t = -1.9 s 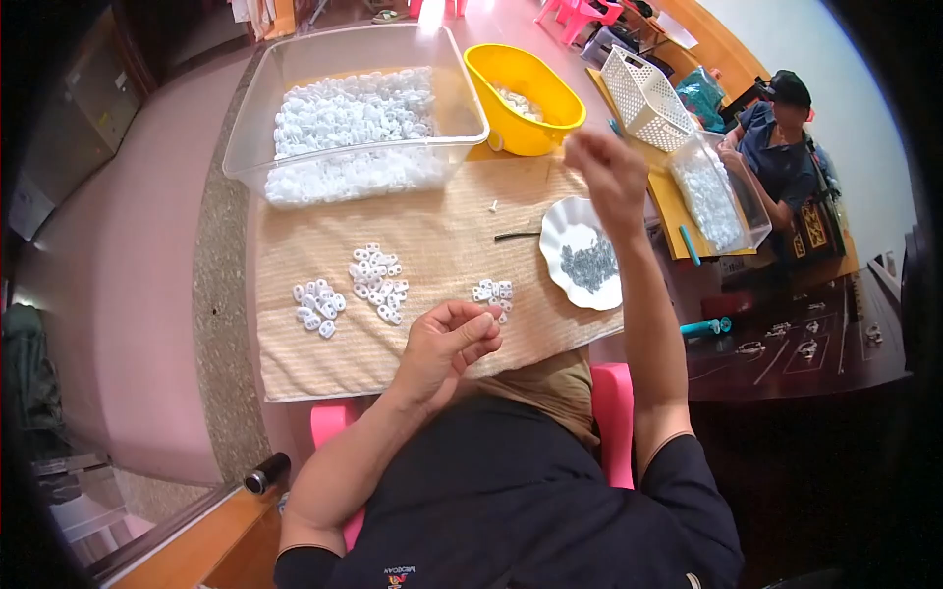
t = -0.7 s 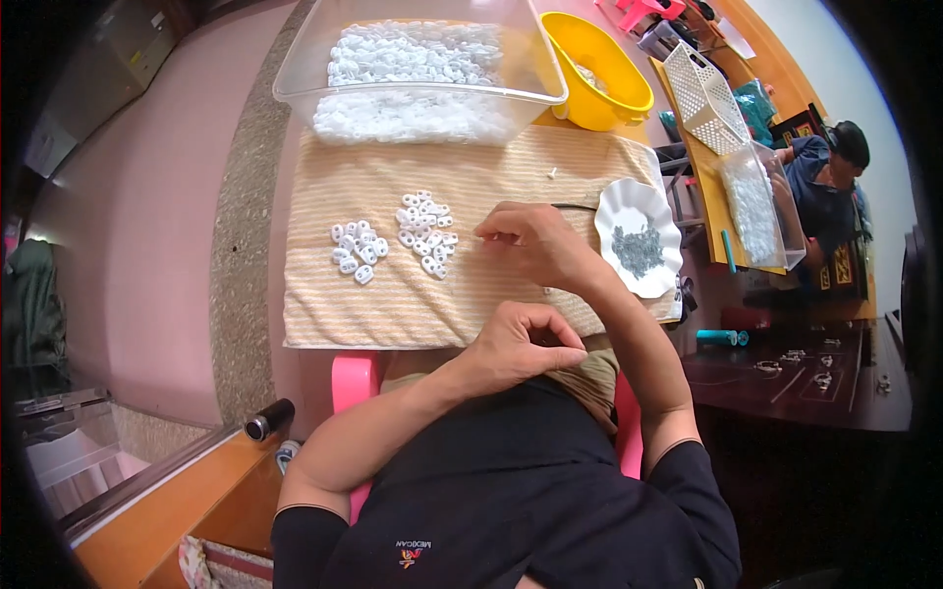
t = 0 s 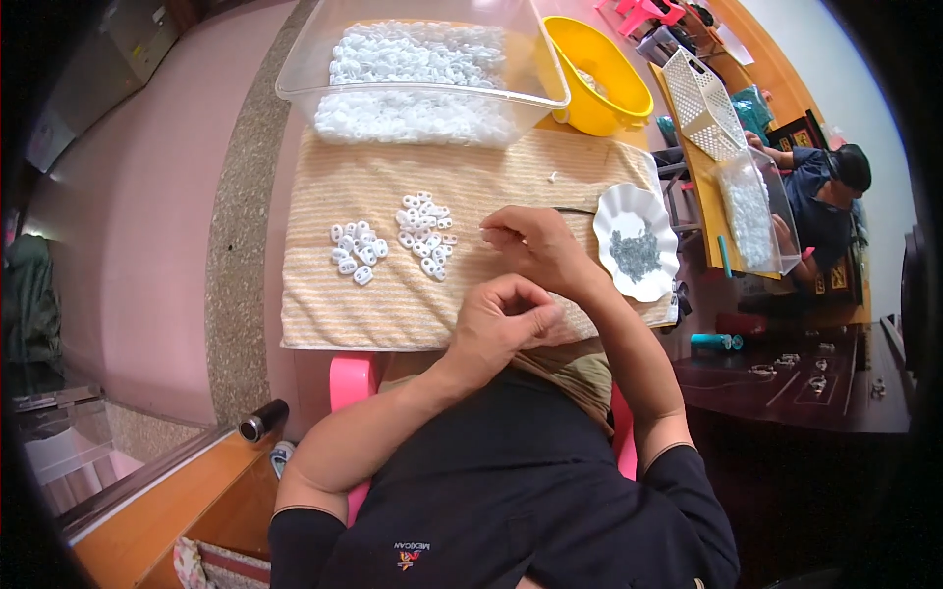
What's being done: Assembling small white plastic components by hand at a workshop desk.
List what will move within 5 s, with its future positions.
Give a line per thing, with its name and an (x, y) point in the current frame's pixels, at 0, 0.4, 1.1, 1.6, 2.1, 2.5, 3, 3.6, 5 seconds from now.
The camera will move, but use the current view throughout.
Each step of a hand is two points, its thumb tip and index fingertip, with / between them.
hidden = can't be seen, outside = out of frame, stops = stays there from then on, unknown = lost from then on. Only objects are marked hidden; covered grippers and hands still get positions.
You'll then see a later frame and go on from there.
small white plastic plunger insert: hidden (520, 266) (525, 273) (529, 278) (527, 280) (526, 279) (527, 281) (540, 285) (539, 285)
left hand: (556, 310)/(552, 308) (512, 266)/(514, 261) (517, 276)/(519, 267) (522, 283)/(522, 271) (524, 288)/(524, 273) (524, 287)/(523, 272) (522, 285)/(520, 273) (532, 291)/(530, 284) (528, 290)/(531, 277)
right hand: (497, 237)/(490, 225) (532, 277)/(532, 265) (531, 288)/(527, 270) (635, 225)/(634, 215) (651, 226)/(643, 218) (640, 229)/(637, 222) (638, 231)/(636, 225) (582, 260)/(581, 257) (551, 280)/(546, 277)

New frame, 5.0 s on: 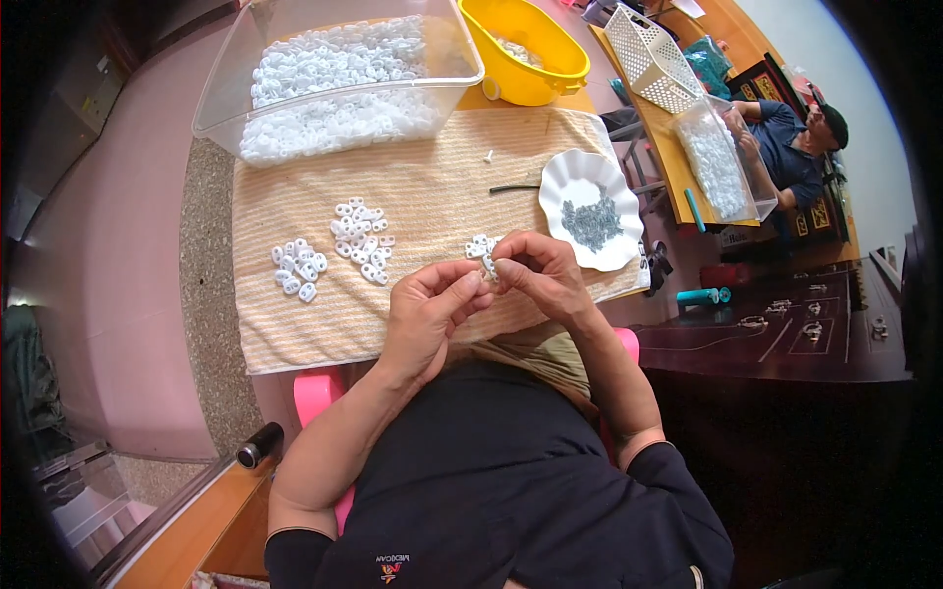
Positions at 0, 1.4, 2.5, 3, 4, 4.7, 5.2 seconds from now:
small white plastic plunger insert: (485, 272) (478, 274) (478, 273) (477, 273) (479, 276) (461, 262) (509, 296)
tiny metal spring: (494, 264) (487, 269) (486, 269) (485, 270) (483, 269) (470, 260) (520, 293)
left hand: (473, 280)/(476, 266) (473, 280)/(475, 268) (473, 280)/(475, 268) (473, 281)/(475, 269) (478, 284)/(477, 272) (456, 268)/(457, 256) (497, 300)/(500, 288)
right hand: (499, 265)/(495, 263) (494, 274)/(490, 273) (493, 273)/(491, 273) (491, 273)/(487, 272) (488, 276)/(487, 286) (522, 246)/(519, 240) (488, 259)/(484, 245)

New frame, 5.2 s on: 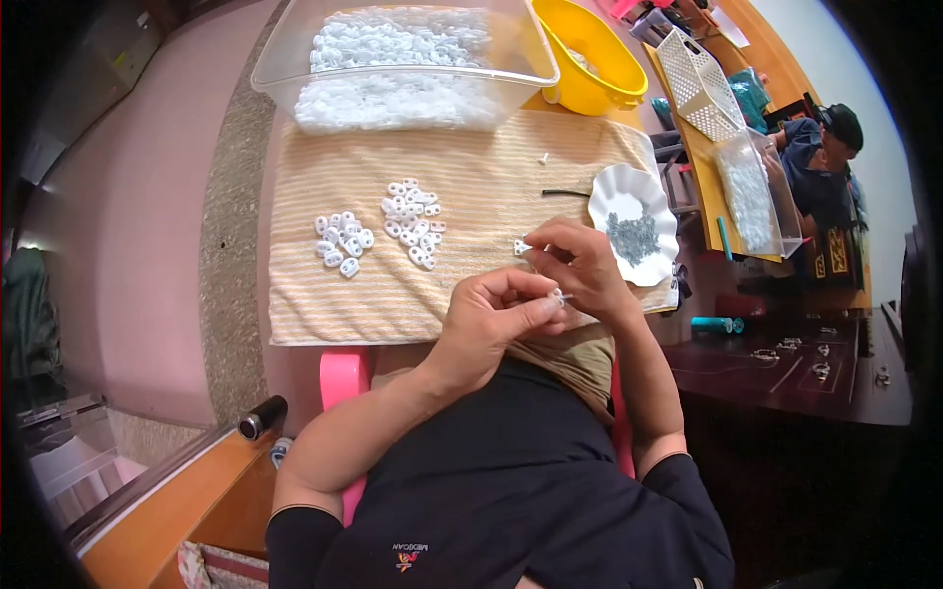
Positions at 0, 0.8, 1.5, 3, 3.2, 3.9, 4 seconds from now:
small white plastic plunger insert: (557, 297) (565, 306) (538, 278) (514, 262) stops
white two-hole plastic housing: hidden hidden (518, 209) (525, 253) (520, 254) (524, 263) (525, 262)
tiny metal spring: (569, 296) (577, 306) (549, 275) hidden hidden hidden hidden
left hand: (546, 299)/(549, 288) (555, 311)/(561, 299) (530, 284)/(535, 273) (509, 266)/(509, 256) (508, 265)/(508, 255) unknown
right hand: (535, 258)/(533, 244) (454, 257)/(448, 248) (517, 221)/(516, 204) (534, 263)/(522, 242) stops

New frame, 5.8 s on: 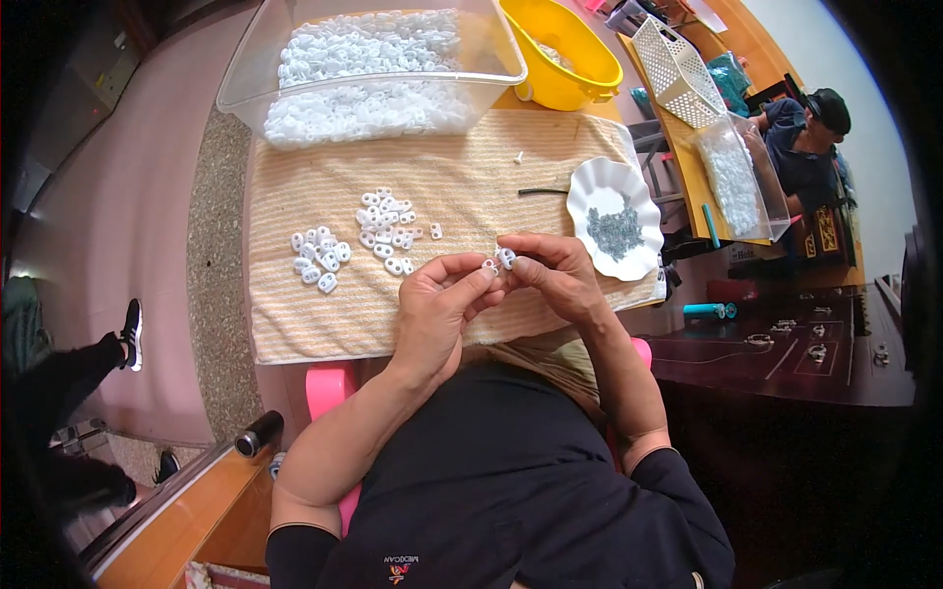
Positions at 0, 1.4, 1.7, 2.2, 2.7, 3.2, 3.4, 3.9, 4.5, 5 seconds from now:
small white plastic plunger insert: (489, 265) (490, 266) (490, 267) (492, 268) (494, 267) (499, 268) (502, 268) (503, 272) (505, 277) (509, 295)
white two-hole plastic housing: (507, 258) hidden (507, 259) (502, 265) (503, 267) (508, 266) (511, 267) (511, 272) (514, 279) (518, 297)

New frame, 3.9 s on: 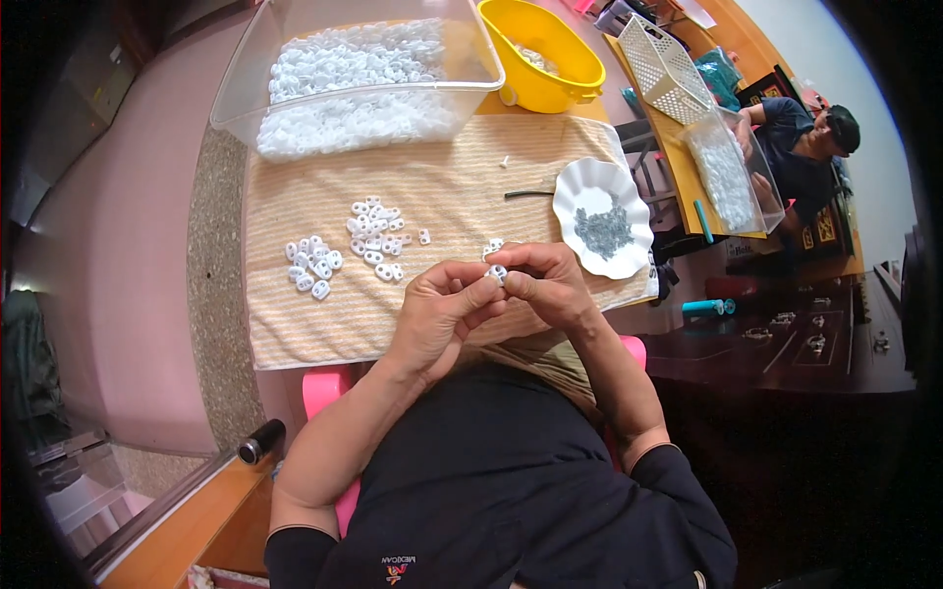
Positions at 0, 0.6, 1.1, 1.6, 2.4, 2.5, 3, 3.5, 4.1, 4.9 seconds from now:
small white plastic plunger insert: (491, 274) (491, 279) (494, 295) (493, 296) (496, 281) (506, 262) (598, 55) hidden hidden hidden
white two-hole plastic housing: (498, 274) (500, 281) (502, 297) (499, 298) (503, 282) (514, 262) (601, 53) hidden hidden hidden
small white plastic plunger insert: (424, 236) (424, 236) (424, 236) (424, 236) (424, 236) (424, 236) (424, 236) (424, 236) (453, 238) (476, 263)
left hand: (485, 281)/(488, 270) (488, 283)/(480, 287) (492, 300)/(483, 303) (490, 301)/(480, 306) (482, 284)/(482, 288) (478, 275)/(480, 280) (495, 287)/(493, 290) (517, 310)/(515, 308) (469, 263)/(466, 267) (465, 260)/(475, 267)
right hand: (506, 280)/(488, 260) (508, 290)/(491, 266) (511, 311)/(495, 280) (504, 314)/(489, 283) (504, 304)/(497, 267) (513, 280)/(509, 248) (598, 58)/(604, 49) (440, 239)/(437, 224) (460, 242)/(459, 230) (484, 276)/(473, 259)

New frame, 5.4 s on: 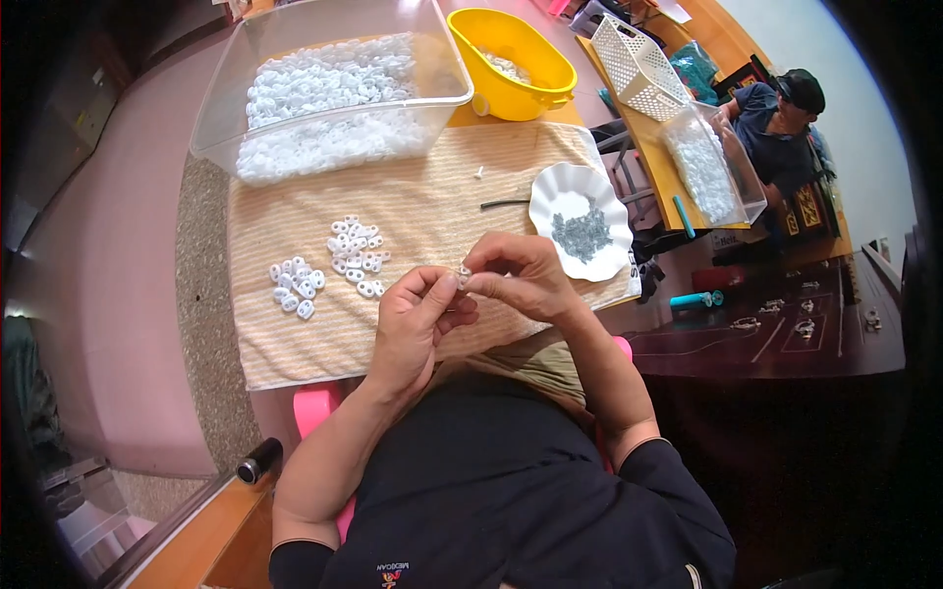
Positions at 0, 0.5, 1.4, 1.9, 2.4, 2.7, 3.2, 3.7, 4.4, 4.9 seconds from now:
tiny metal spring: hidden hidden hidden hidden hidden (566, 215) (573, 220) (513, 267) (481, 287) (481, 289)
left hand: (447, 275)/(457, 280) (442, 274)/(441, 266) (460, 289)/(458, 278) (468, 297)/(466, 282) (471, 299)/(468, 285) unknown
right hand: (474, 284)/(470, 271) (532, 231)/(533, 221) (571, 210)/(569, 200) (569, 214)/(567, 205) (577, 218)/(571, 208) (578, 221)/(572, 213) (578, 227)/(577, 221) (519, 272)/(516, 268) (492, 293)/(485, 287) (490, 290)/(487, 299)

